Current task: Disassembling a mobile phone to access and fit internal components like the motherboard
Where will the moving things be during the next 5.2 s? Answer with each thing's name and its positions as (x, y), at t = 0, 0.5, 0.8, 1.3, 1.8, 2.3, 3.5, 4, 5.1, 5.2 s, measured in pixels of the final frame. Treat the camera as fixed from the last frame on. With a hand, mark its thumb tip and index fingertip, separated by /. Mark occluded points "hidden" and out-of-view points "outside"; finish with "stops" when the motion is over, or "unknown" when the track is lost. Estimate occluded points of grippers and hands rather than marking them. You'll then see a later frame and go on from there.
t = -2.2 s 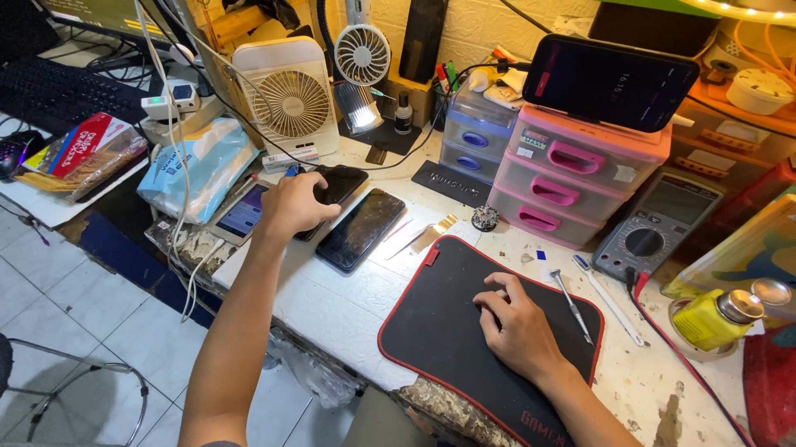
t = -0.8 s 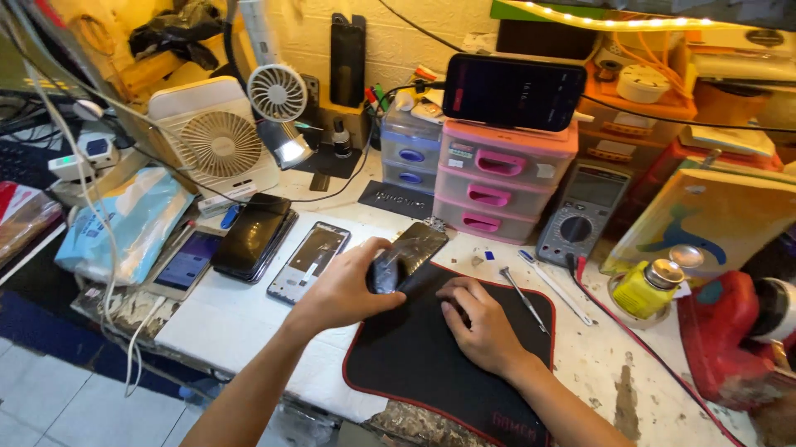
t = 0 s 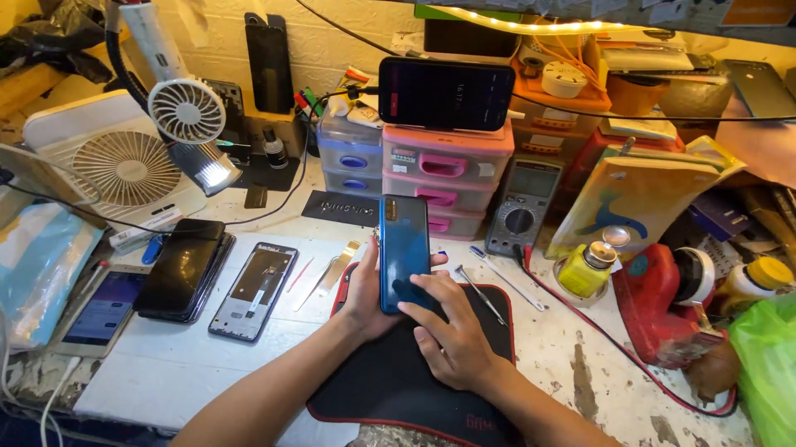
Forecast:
blue smartphone with black screen: (404, 252) (432, 283) (443, 268) (472, 304) (423, 256) (405, 253) (405, 255) (397, 260) (355, 232) (354, 230)
left hand: (369, 236)/(434, 248) (429, 276)/(444, 251) (446, 292)/(443, 248) (465, 348)/(447, 254) (407, 252)/(391, 228) (417, 263)/(377, 212) (427, 268)/(382, 218) (429, 267)/(368, 232) (353, 216)/(351, 214) (342, 214)/(351, 210)
right hand: (419, 326)/(401, 306) (447, 287)/(446, 258) (460, 280)/(453, 265) (493, 270)/(456, 280) (440, 291)/(442, 252) (434, 295)/(423, 277) (437, 294)/(427, 291) (444, 288)/(445, 293) (457, 277)/(450, 278) (451, 287)/(441, 291)

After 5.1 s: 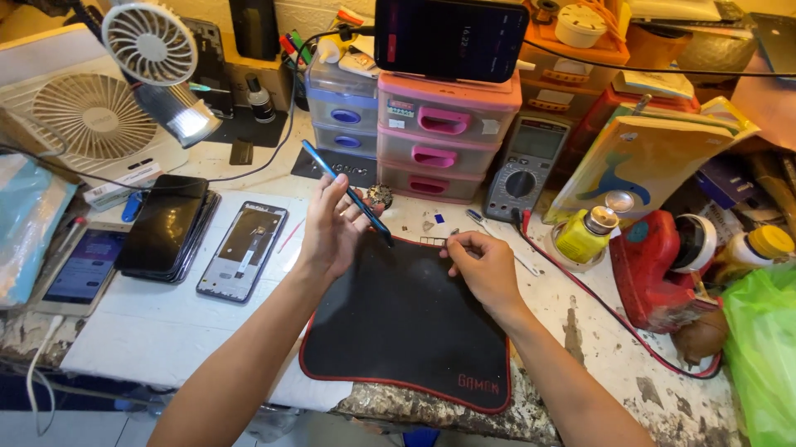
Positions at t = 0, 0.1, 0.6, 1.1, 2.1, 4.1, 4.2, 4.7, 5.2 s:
blue smartphone with black screen: (347, 192) (345, 191) (328, 193) (315, 190) (319, 189) (355, 211) (352, 206) (313, 187) (313, 187)
small SIM card tray: (434, 241) (425, 250) (381, 249) (374, 233) (374, 233) (374, 233) (374, 233) (374, 233) hidden
left hand: (344, 175)/(342, 174) (333, 173)/(343, 168) (311, 169)/(351, 170) (292, 168)/(336, 176) (306, 174)/(332, 175) (346, 195)/(365, 178) (343, 192)/(360, 173) (300, 164)/(325, 162) (297, 163)/(330, 173)
right hand: (453, 242)/(445, 242) (446, 252)/(435, 256) (397, 247)/(391, 254) (353, 320)/(343, 283) outside unknown

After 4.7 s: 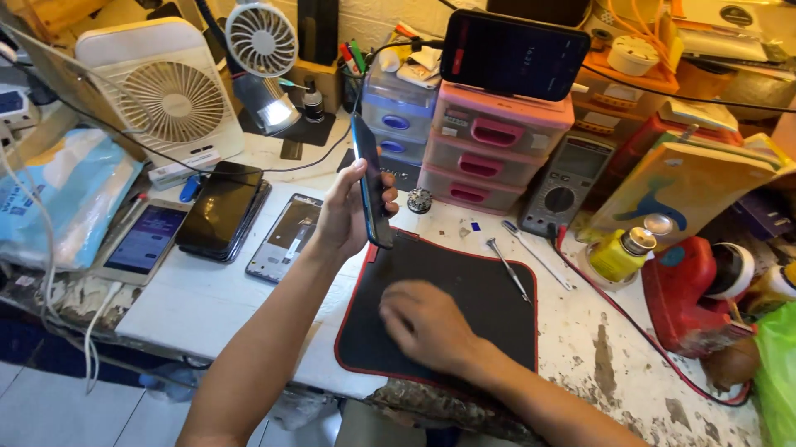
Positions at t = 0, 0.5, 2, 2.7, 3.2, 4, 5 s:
blue smartphone with black screen: (371, 183) (370, 182) (423, 231) (432, 241) (429, 241) (429, 225) (431, 228)
left hand: (363, 160)/(383, 160) (359, 158)/(386, 171) (431, 218)/(432, 217) (440, 230)/(437, 225) (436, 227)/(429, 227) (447, 229)/(415, 193) (455, 242)/(418, 195)
right hand: (380, 318)/(386, 322) (388, 258)/(388, 248) (445, 313)/(444, 271) (448, 342)/(455, 294) (463, 338)/(448, 339) (453, 262)/(439, 253) (458, 267)/(451, 277)

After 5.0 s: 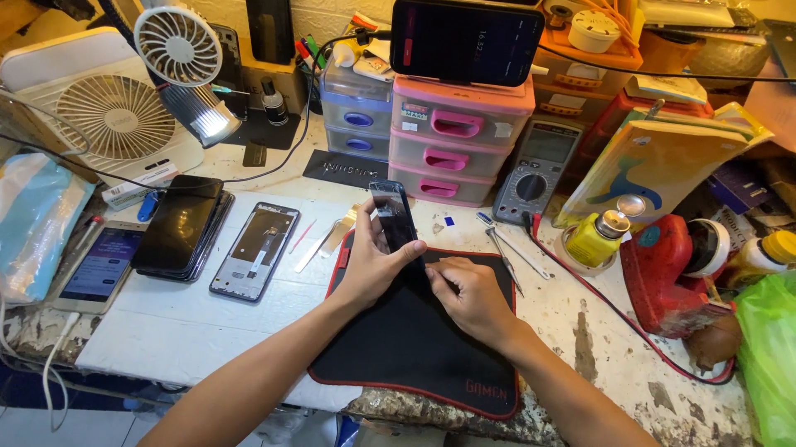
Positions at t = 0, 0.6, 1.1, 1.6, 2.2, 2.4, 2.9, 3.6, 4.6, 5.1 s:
blue smartphone with black screen: (399, 230) (399, 229) (404, 232) (403, 241) (425, 243) (428, 250) (435, 258) (431, 253) (429, 256) (435, 241)
left hand: (424, 243)/(386, 195) (423, 238)/(393, 197) (428, 246)/(392, 191) (397, 234)/(402, 207) (430, 272)/(411, 204) (444, 290)/(414, 198) (446, 306)/(417, 212) (449, 295)/(419, 202) (435, 283)/(419, 204) (418, 246)/(435, 217)
right hand: (428, 269)/(423, 279) (427, 271)/(417, 282) (427, 277)/(428, 289) (419, 286)/(420, 260) (441, 276)/(449, 260) (449, 273)/(455, 241) (456, 278)/(469, 242) (460, 277)/(456, 250) (461, 273)/(454, 254) (457, 251)/(457, 231)

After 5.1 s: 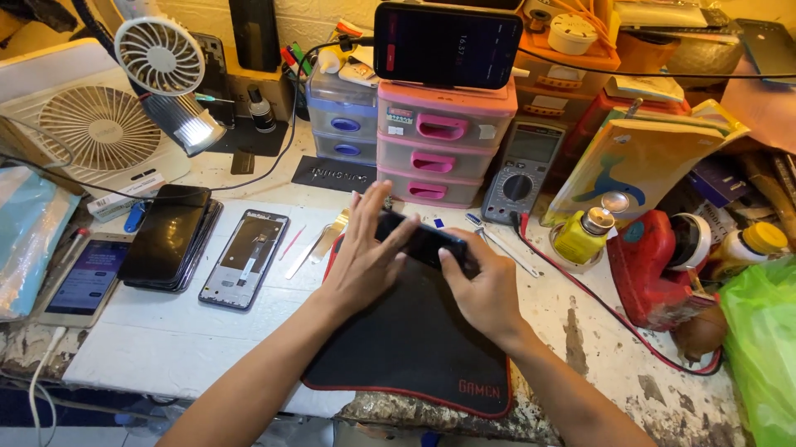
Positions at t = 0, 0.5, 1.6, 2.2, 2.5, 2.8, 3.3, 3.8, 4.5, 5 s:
blue smartphone with black screen: (423, 242) (394, 240) (398, 237) (393, 233) (392, 233) (392, 232) (389, 230) (390, 230) (392, 230) (406, 236)
left hand: (407, 248)/(422, 218) (386, 216)/(354, 200) (397, 221)/(363, 200) (409, 235)/(349, 190) (411, 241)/(343, 184) (417, 250)/(343, 184) (418, 265)/(340, 180) (420, 270)/(344, 183) (428, 284)/(353, 183) (435, 300)/(380, 191)
right hand: (445, 251)/(444, 232) (413, 282)/(417, 245) (430, 273)/(423, 246) (433, 273)/(426, 261) (435, 272)/(425, 257) (437, 272)/(425, 257) (432, 276)/(419, 259) (429, 279)/(419, 259) (429, 281)/(422, 264) (429, 278)/(430, 276)

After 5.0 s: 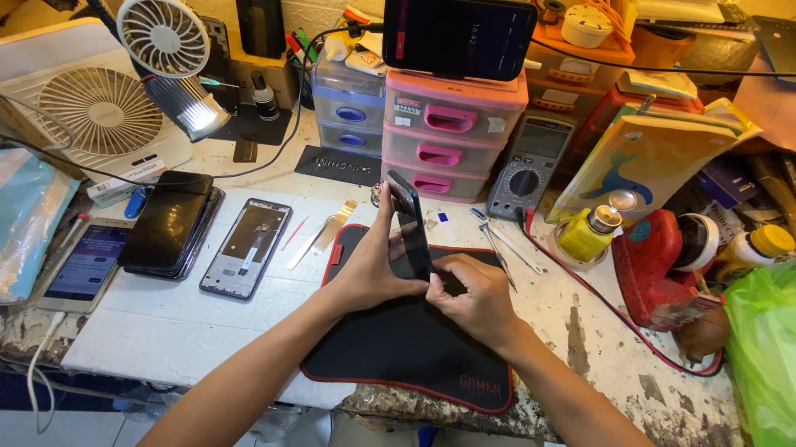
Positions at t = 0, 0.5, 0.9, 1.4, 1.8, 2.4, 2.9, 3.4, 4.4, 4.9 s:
blue smartphone with black screen: (409, 230) (410, 235) (421, 244) (432, 253) (435, 249) (434, 247) (421, 247) (422, 250) (424, 236) (416, 233)
left hand: (438, 295)/(384, 183) (441, 287)/(385, 189) (444, 296)/(400, 197) (445, 299)/(416, 208) (438, 285)/(420, 205) (425, 270)/(418, 210) (407, 251)/(429, 225) (412, 255)/(445, 245) (439, 287)/(423, 205) (429, 271)/(418, 215)
right hand: (432, 273)/(433, 271) (431, 268)/(440, 279) (438, 264)/(447, 247) (448, 274)/(473, 257) (458, 278)/(467, 250) (464, 270)/(460, 250) (446, 268)/(441, 244) (455, 268)/(446, 243) (434, 282)/(433, 228) (420, 288)/(424, 238)

